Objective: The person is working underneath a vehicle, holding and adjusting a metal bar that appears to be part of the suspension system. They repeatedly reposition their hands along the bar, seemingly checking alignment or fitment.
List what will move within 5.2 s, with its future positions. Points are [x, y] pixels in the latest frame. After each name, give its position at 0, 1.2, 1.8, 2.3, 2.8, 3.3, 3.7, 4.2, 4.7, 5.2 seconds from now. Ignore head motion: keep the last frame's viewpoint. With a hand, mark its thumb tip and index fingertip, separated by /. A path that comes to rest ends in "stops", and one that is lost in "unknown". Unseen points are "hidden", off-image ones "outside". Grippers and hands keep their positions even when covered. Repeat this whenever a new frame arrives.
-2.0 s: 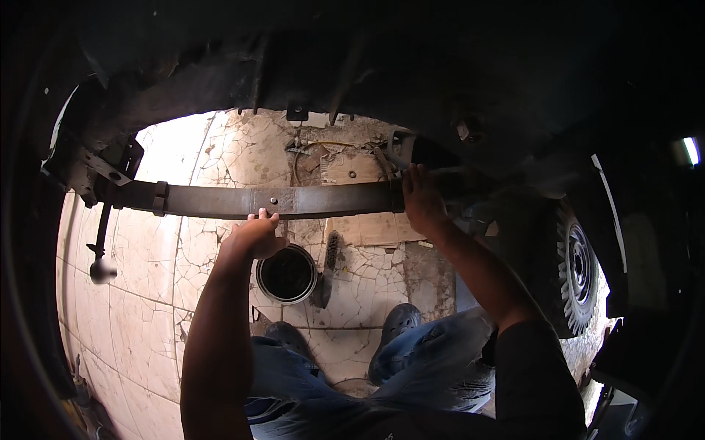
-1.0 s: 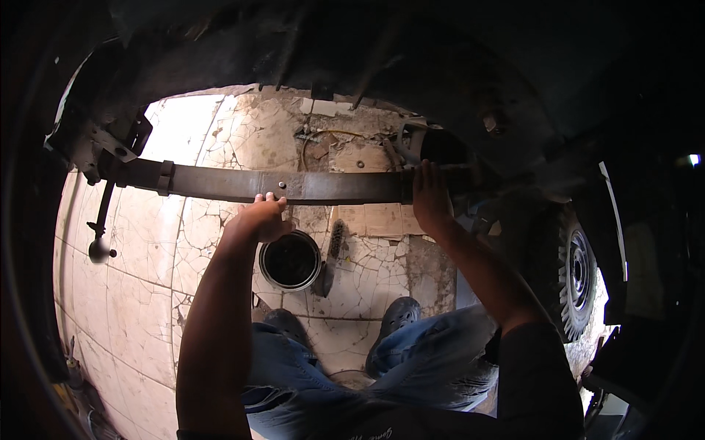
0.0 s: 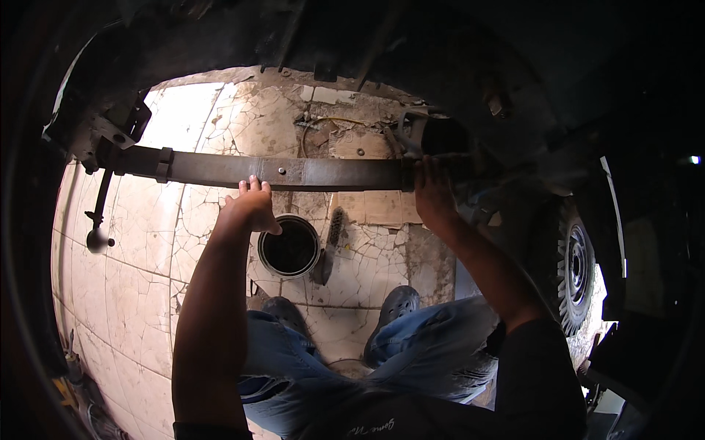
left hand: [276, 235]/[263, 182] [282, 228]/[269, 181] [285, 223]/[269, 179] [290, 223]/[269, 182] [286, 221]/[268, 182] [289, 219]/[268, 182] [291, 217]/[268, 182] unknown

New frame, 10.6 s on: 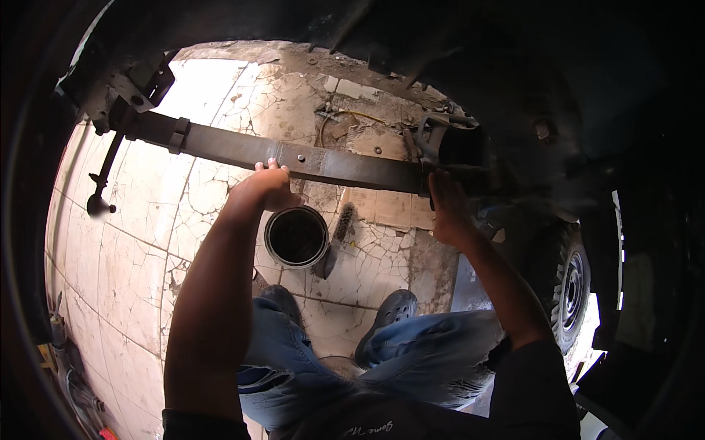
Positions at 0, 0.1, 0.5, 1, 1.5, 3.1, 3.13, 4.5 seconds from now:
right hand: [437, 215]/[434, 173] [438, 217]/[434, 175] [435, 207]/[431, 166] [432, 197]/[426, 163] [432, 194]/[429, 160] [439, 201]/[440, 163] [439, 203]/[439, 165] [445, 210]/[440, 170]

